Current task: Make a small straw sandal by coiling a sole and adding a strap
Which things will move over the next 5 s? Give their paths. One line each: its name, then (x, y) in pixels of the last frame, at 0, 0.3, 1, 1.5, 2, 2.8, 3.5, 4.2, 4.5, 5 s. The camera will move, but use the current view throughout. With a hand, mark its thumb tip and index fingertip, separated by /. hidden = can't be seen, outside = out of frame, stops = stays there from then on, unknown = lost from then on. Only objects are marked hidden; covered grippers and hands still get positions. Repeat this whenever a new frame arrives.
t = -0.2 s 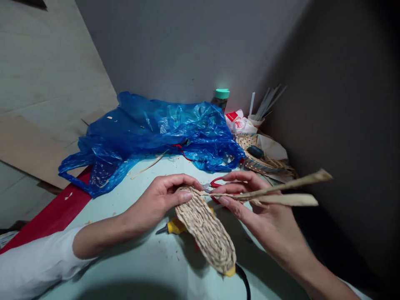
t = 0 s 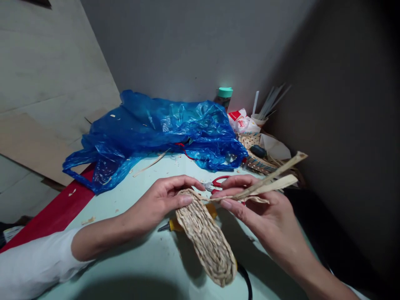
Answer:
coiled straw sandal sole: (206, 237) (200, 251) (186, 190) (234, 169) (248, 161) (230, 174) (224, 180) (207, 200) stops
left hand: (197, 198)/(205, 193) (195, 203)/(202, 206) (182, 168)/(181, 160) (186, 125)/(184, 120) (185, 143)/(188, 140) (202, 153)/(205, 148) (191, 159)/(194, 159) (155, 161)/(157, 174) (116, 178)/(126, 172) (166, 170)/(174, 170)
right hand: (222, 197)/(217, 198) (221, 202)/(221, 200) (201, 226)/(198, 214) (248, 181)/(224, 204) (268, 177)/(242, 201) (244, 188)/(227, 214) (240, 192)/(222, 220) (226, 210)/(209, 240) (228, 209)/(210, 237) (223, 213)/(203, 241)

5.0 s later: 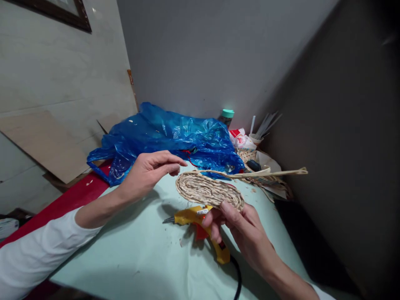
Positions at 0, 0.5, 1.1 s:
coiled straw sandal sole: (209, 192) (209, 195) (233, 222)
left hand: (181, 166)/(187, 167) (192, 178)/(194, 175) (217, 190)/(218, 189)
right hand: (223, 202)/(206, 224) (218, 206)/(201, 229) (226, 199)/(215, 196)

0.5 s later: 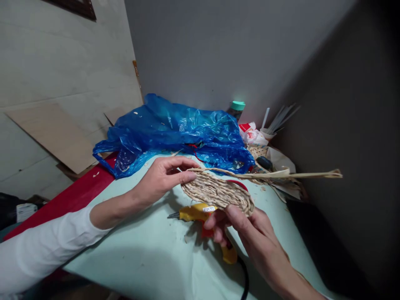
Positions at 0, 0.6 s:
coiled straw sandal sole: (217, 193) (243, 223)
left hand: (199, 174)/(201, 170) (226, 188)/(227, 186)
right hand: (228, 205)/(208, 227) (237, 198)/(223, 193)

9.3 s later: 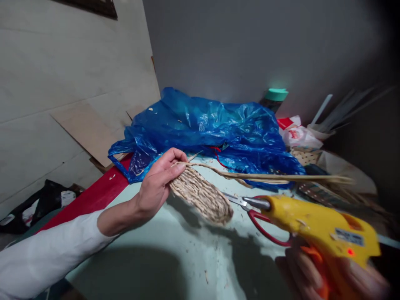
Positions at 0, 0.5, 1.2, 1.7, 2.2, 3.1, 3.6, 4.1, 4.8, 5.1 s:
coiled straw sandal sole: (200, 194) (195, 180) (238, 234) (232, 243) (233, 246) (236, 249) (236, 247) (233, 242) (240, 223) (277, 196)
left hand: (187, 162)/(186, 163) (181, 156)/(184, 152) (216, 194)/(231, 193) (223, 196)/(230, 200) (225, 207)/(230, 216) (228, 221)/(238, 231) (225, 221)/(230, 223) (217, 225)/(229, 217) (227, 210)/(238, 180) (206, 157)/(209, 155)

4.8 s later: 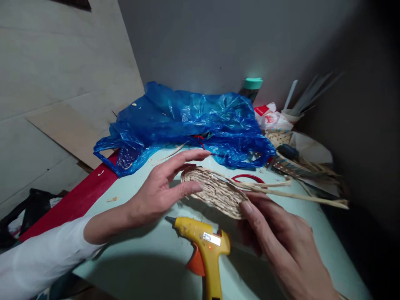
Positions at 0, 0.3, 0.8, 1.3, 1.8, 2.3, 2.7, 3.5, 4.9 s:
coiled straw sandal sole: (214, 192) (243, 166) (257, 153) (249, 169) (251, 181) (249, 188) (245, 183) (249, 185) (240, 183)
left hand: (201, 181)/(210, 155) (183, 140)/(187, 139) (267, 149)/(264, 138) (252, 166)/(260, 151) (255, 178)/(265, 161) (254, 185)/(263, 172) (254, 180)/(254, 170) (255, 184)/(248, 167) (274, 196)/(254, 168)
right hand: (244, 211)/(238, 215) (277, 191)/(262, 186) (275, 202)/(264, 221) (292, 180)/(279, 181) (270, 191)/(271, 205) (265, 201)/(269, 222) (260, 192)/(259, 209) (264, 200)/(273, 219) (269, 213)/(258, 213)

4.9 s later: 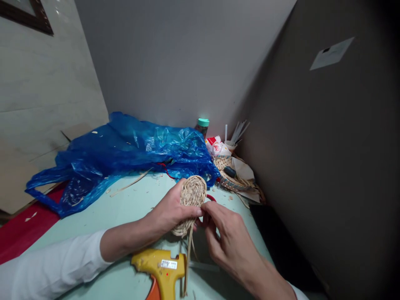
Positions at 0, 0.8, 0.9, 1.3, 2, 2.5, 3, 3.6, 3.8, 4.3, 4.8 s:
coiled straw sandal sole: (190, 204) (201, 224) (201, 225) (203, 230) (206, 225) (209, 233) (212, 244) (200, 198) (197, 193) (214, 180) (181, 217)
left hand: (209, 211)/(200, 190) (212, 245)/(213, 228) (212, 246)/(214, 228) (215, 252)/(220, 232) (223, 244)/(221, 216) (223, 247)/(223, 227) (230, 271)/(222, 235) (204, 182)/(209, 181) (199, 178)/(204, 172) (180, 156)/(177, 149) (167, 166)/(162, 168)
right hand: (211, 226)/(203, 228) (215, 223)/(202, 181) (213, 225)/(202, 182) (230, 217)/(202, 183) (233, 191)/(211, 179) (223, 198)/(208, 193) (219, 195)/(203, 197) (236, 182)/(225, 180) (210, 199)/(206, 190) (216, 190)/(214, 186) (191, 221)/(185, 209)

